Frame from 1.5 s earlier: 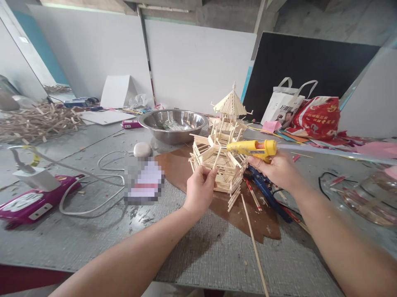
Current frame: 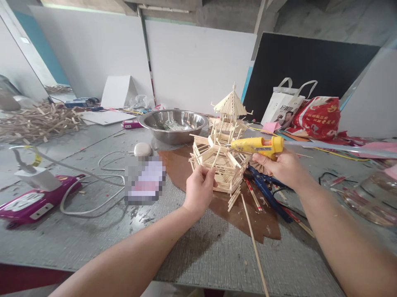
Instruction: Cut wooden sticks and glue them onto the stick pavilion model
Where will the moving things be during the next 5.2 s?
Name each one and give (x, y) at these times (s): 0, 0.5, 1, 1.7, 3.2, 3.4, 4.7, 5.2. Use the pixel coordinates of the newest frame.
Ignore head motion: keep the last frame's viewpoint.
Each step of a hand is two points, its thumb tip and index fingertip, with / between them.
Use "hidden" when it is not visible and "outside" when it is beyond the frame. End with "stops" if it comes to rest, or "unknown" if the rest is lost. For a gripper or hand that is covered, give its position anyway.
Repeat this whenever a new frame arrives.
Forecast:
yellow hot glue gun: (261, 146) (260, 147) (258, 148) (250, 160) (257, 153) (258, 153) (273, 140) (270, 138)
left hand: (214, 169)/(211, 180) (214, 169)/(212, 180) (214, 169)/(212, 180) (215, 169)/(212, 180) (217, 171)/(214, 180) (217, 170)/(214, 179) (226, 184)/(224, 192) (226, 193)/(227, 195)
right hand: (254, 156)/(251, 154) (253, 157)/(250, 154) (252, 157)/(248, 155) (247, 170)/(243, 166) (253, 165)/(247, 158) (253, 164)/(248, 159) (266, 149)/(261, 153) (265, 141)/(259, 139)

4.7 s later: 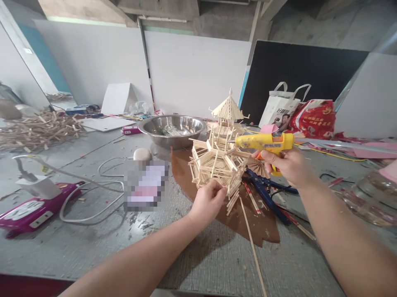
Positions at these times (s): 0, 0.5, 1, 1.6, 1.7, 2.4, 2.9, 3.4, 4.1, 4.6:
yellow hot glue gun: (268, 144) (265, 142) (263, 143) (255, 147) (255, 147) (270, 139) (270, 138) (271, 139) (262, 146) (261, 148)
left hand: (224, 188)/(222, 196) (224, 197)/(225, 199) (221, 186)/(211, 192) (205, 180)/(201, 183) (202, 179)/(198, 182) (215, 190)/(210, 194) (233, 206)/(226, 205) (225, 199)/(220, 203) (201, 164)/(200, 172) (204, 167)/(204, 173)
right hand: (261, 153)/(256, 157) (260, 146)/(255, 144) (259, 146)/(254, 146) (252, 152)/(247, 151) (252, 153)/(246, 153) (267, 143)/(260, 146) (268, 143)/(259, 147) (266, 145)/(258, 145) (259, 153)/(255, 160) (258, 154)/(253, 160)

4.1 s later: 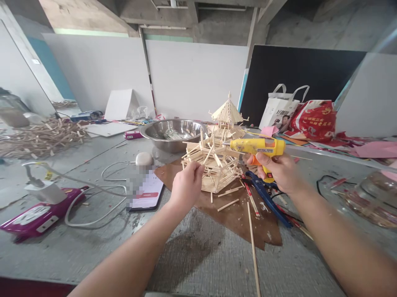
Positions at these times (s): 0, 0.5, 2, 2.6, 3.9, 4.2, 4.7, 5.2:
yellow hot glue gun: (261, 148) (260, 150) (260, 150) (260, 151) (238, 164) (235, 167) stops
short wooden stick: (208, 156) (212, 158) (212, 159) (212, 158) (197, 158) (198, 160) stops
left hand: (202, 167)/(201, 175) (205, 170)/(205, 176) (205, 170)/(205, 177) (205, 170)/(205, 177) (192, 171)/(193, 174) (193, 173)/(194, 177) stops
right hand: (258, 155)/(254, 162) (257, 157)/(253, 163) (257, 156)/(255, 163) (257, 157)/(254, 164) (235, 175)/(232, 173) (232, 177)/(230, 173) stops

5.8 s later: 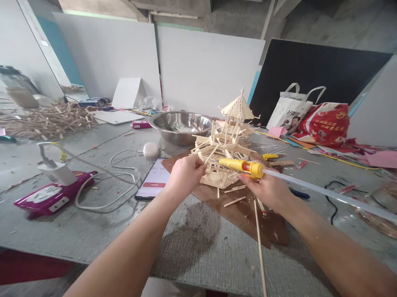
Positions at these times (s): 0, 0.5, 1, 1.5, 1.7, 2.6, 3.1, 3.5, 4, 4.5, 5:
yellow hot glue gun: (244, 167) (244, 167) (243, 166) (257, 158) (270, 152) (269, 152) (269, 152) (268, 152) (267, 152) (251, 162) (243, 166)
left hand: (204, 167)/(204, 171) (205, 166)/(205, 170) (205, 166)/(204, 171) (208, 166)/(205, 173) (210, 167)/(207, 174) (211, 166)/(209, 171) stops
right hand: (241, 176)/(242, 170) (240, 176)/(241, 171) (240, 177)/(240, 170) (253, 168)/(250, 165) (264, 162)/(259, 162) (264, 161)/(257, 161) (262, 162)/(257, 162) (262, 161)/(258, 163) (261, 162)/(260, 166) (247, 171)/(244, 169) (240, 175)/(240, 169)

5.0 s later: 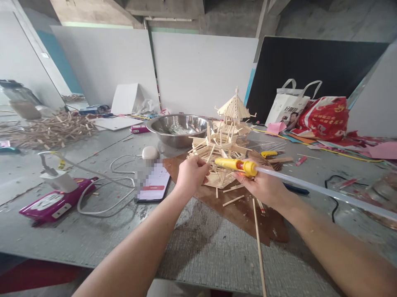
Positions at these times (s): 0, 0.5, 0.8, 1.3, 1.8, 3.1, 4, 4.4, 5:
yellow hot glue gun: (238, 166) (238, 167) (247, 160) (251, 157) (248, 153) (241, 148) stops
right hand: (236, 175)/(236, 169) (235, 175)/(235, 169) (244, 170)/(244, 164) (246, 168)/(245, 162) (243, 162)/(243, 157) (237, 156)/(236, 158) (237, 158)/(237, 160) (238, 157)/(239, 161) (237, 158)/(241, 163)

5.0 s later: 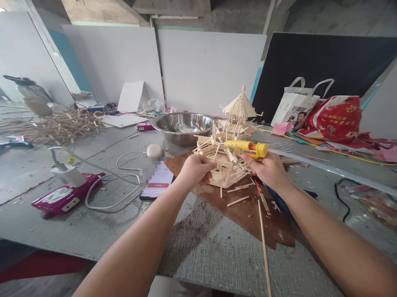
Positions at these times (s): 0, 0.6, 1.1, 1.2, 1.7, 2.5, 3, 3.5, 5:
yellow hot glue gun: (248, 148) (248, 148) (247, 148) (247, 148) (247, 148) (245, 155) (243, 156) (243, 156) (251, 149)
right hand: (244, 157)/(247, 162) (244, 157)/(248, 163) (243, 156)/(247, 163) (243, 157)/(247, 163) (244, 157)/(246, 163) (243, 164)/(245, 167) (241, 165)/(241, 166) (240, 165)/(245, 170) (248, 158)/(251, 165)

